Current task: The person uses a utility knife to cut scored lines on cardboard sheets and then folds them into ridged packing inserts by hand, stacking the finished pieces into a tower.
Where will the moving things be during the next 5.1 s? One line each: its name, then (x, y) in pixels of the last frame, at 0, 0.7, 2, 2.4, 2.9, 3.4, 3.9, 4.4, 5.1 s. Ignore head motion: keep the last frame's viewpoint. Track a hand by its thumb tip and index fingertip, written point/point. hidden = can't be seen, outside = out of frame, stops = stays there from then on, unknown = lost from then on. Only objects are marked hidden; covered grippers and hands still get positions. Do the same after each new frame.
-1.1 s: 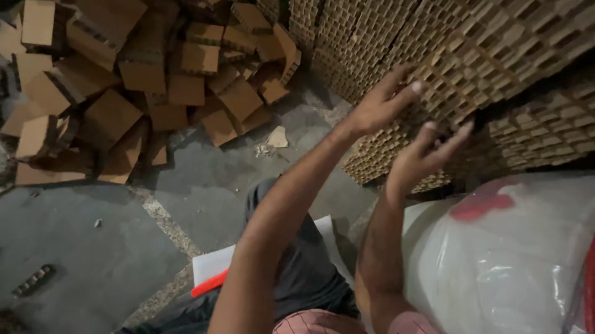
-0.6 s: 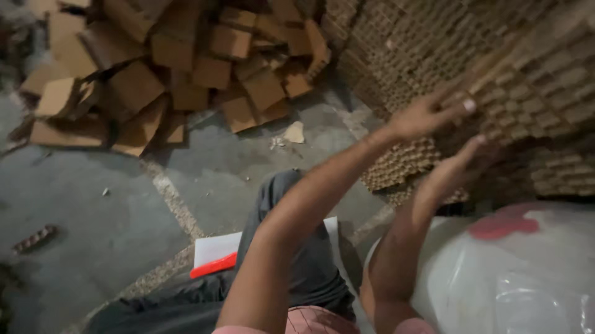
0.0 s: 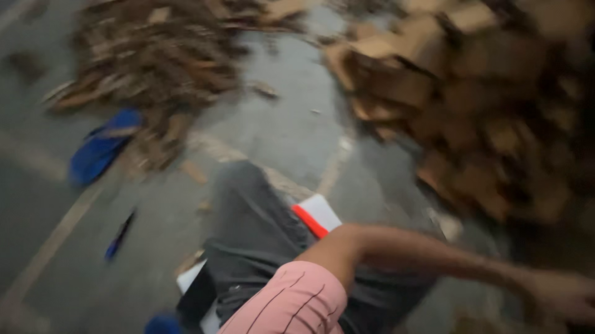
stack of honeycomb cardboard sheets: (519, 268) (284, 94) (159, 167) (159, 143) (134, 160) stops
single honeycomb cardboard sheet: hidden hidden hidden hidden hidden (135, 142) (126, 118) (311, 159) (313, 171)
red utility knife: (311, 222) (311, 222) (311, 222) (311, 222) (317, 215) (322, 210) (323, 202) (357, 175) (315, 164)
left hand: outside (279, 158)/(262, 124) (188, 225)/(170, 210) (194, 209)/(174, 193) (151, 209)/(128, 197) (185, 161)/(119, 137) (182, 148)/(111, 117) (300, 165)/(305, 146) (307, 187)/(307, 161)
right hand: (521, 240)/(555, 256) (298, 162)/(318, 137) (210, 217)/(203, 212) (221, 197)/(222, 197) (270, 184)/(265, 172) (331, 218)/(332, 210) (329, 212)/(331, 204) (355, 191)/(362, 178) (320, 190)/(324, 169)

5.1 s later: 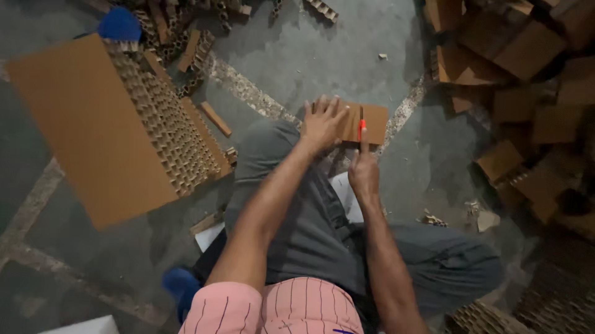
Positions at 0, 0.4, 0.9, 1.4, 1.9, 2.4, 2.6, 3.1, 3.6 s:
single honeycomb cardboard sheet: (351, 123) (351, 122) (351, 122) (354, 118) (349, 118) (380, 128) (382, 153) (387, 157) (390, 151)
red utility knife: (363, 128) (361, 125) (358, 123) (357, 114) (352, 171) (361, 197) stops
left hand: (338, 141)/(347, 107) (340, 139)/(348, 106) (341, 140)/(349, 104) (342, 137)/(348, 104) (344, 134)/(350, 99) (368, 142)/(362, 121) (371, 163)/(368, 141) (366, 167)/(378, 147) (366, 163)/(376, 146)
right hand: (355, 152)/(367, 128) (356, 146)/(366, 123) (354, 145)/(365, 121) (358, 131)/(364, 108) (354, 188)/(358, 162) (385, 148)/(393, 137) (399, 149)/(396, 139) (409, 151)/(394, 139) (418, 148)/(403, 135)

